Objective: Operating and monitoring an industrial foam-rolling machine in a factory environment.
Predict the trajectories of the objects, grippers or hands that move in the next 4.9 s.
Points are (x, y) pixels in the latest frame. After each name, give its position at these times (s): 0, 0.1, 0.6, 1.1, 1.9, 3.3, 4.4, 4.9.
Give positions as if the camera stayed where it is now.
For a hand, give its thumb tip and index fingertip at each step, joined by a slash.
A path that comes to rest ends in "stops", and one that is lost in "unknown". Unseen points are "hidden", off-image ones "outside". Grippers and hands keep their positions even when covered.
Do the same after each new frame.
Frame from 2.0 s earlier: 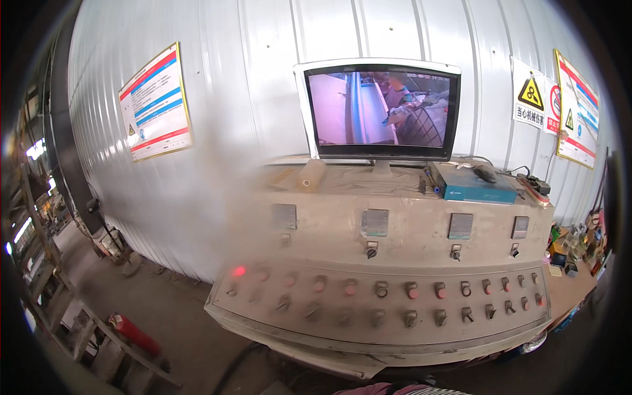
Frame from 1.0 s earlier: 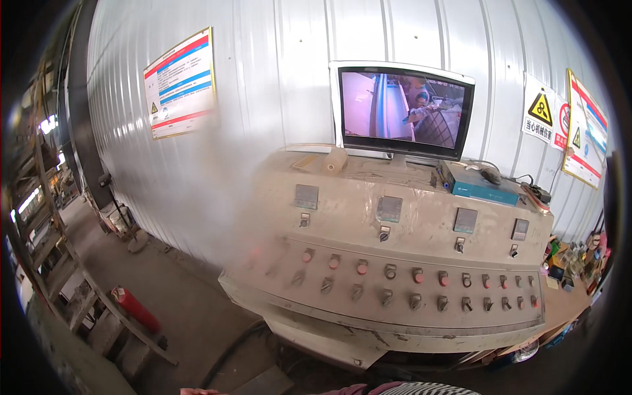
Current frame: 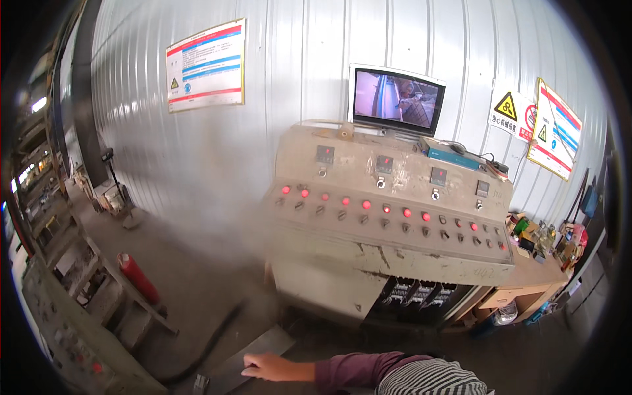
black control knob: hidden hidden (72, 345) (72, 345) (72, 345) (82, 333) (81, 344) (87, 329)
right hand: (244, 370)/(249, 368) (248, 378)/(250, 374) (194, 374)/(195, 374) (104, 352)/(106, 350) (81, 314)/(73, 312) (86, 327)/(78, 326) (86, 342)/(80, 339) (92, 326)/(84, 324)

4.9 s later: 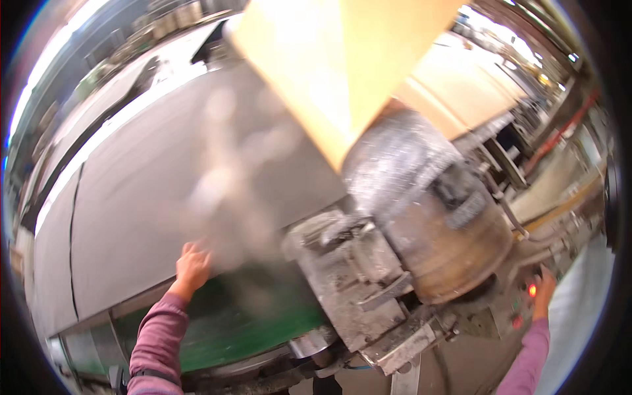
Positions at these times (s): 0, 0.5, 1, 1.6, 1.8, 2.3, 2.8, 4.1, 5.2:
black control knob: (538, 274) (532, 263) (532, 262) (533, 262) (532, 262) (533, 263) (533, 262) (531, 262) (526, 267)

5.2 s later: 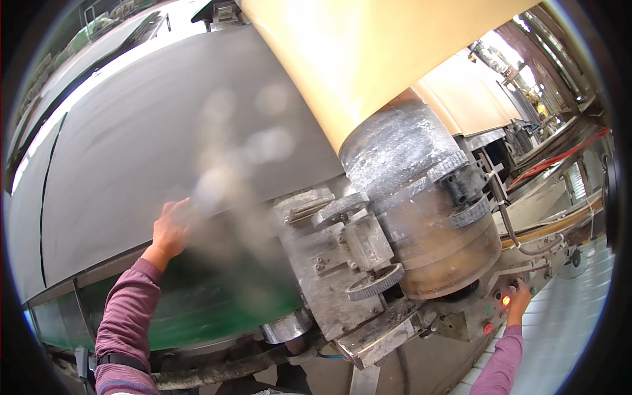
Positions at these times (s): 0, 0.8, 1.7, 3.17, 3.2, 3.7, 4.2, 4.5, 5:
black control knob: (513, 285) hidden (514, 288) (508, 291) (509, 294) (508, 291) (508, 296) stops
left hand: (195, 218)/(196, 210) (204, 217)/(204, 210) (218, 220)/(217, 211) (221, 238)/(222, 226) (227, 236)/(228, 223) (243, 232)/(241, 220) (248, 237)/(244, 224) (245, 248)/(245, 231) (242, 249)/(241, 236)

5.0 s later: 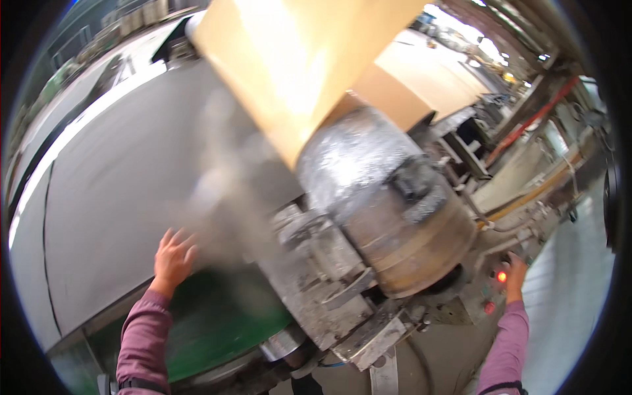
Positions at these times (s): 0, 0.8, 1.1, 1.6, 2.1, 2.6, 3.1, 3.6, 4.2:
right hand: (507, 265)/(511, 253) (507, 263)/(512, 252) (507, 264)/(512, 252) (504, 266)/(509, 255) (503, 267)/(509, 256) (502, 267)/(508, 256) (505, 264)/(510, 253) (499, 264)/(507, 254) (498, 267)/(504, 269)

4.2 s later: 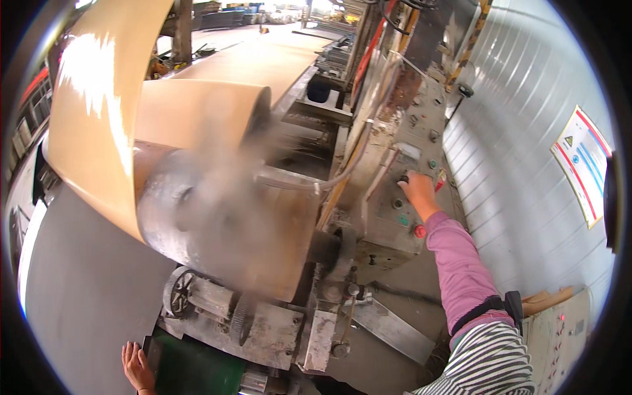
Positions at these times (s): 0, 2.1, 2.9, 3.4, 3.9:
black control knob: (404, 180) hidden hidden hidden (433, 178)
right hand: (401, 185)/(410, 182) outside outside (458, 394)/(459, 393) (495, 307)/(498, 306)

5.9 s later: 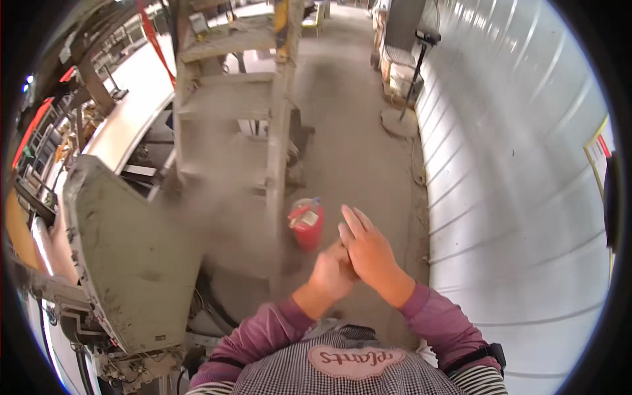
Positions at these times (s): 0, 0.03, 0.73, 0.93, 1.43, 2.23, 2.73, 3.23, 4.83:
tan-faced foam sheet: (138, 99) (138, 99) (138, 99) (138, 99) (138, 99) (138, 99) (138, 99) (248, 29) (283, 3)
left hand: (364, 266)/(363, 249) (367, 247)/(370, 232) (394, 63)/(396, 68) (366, 58)/(367, 61) (314, 29)/(315, 31) (289, 32)/(290, 32) (283, 30)/(283, 32) (262, 36)/(263, 36) (286, 6)/(286, 7)
right hand: (347, 239)/(344, 222) (356, 228)/(351, 212) (397, 83)/(392, 77) (368, 71)/(365, 65) (320, 36)/(316, 33) (313, 23)/(312, 23) (346, 30)/(346, 31) (291, 14)/(289, 14) (283, 3)/(280, 4)

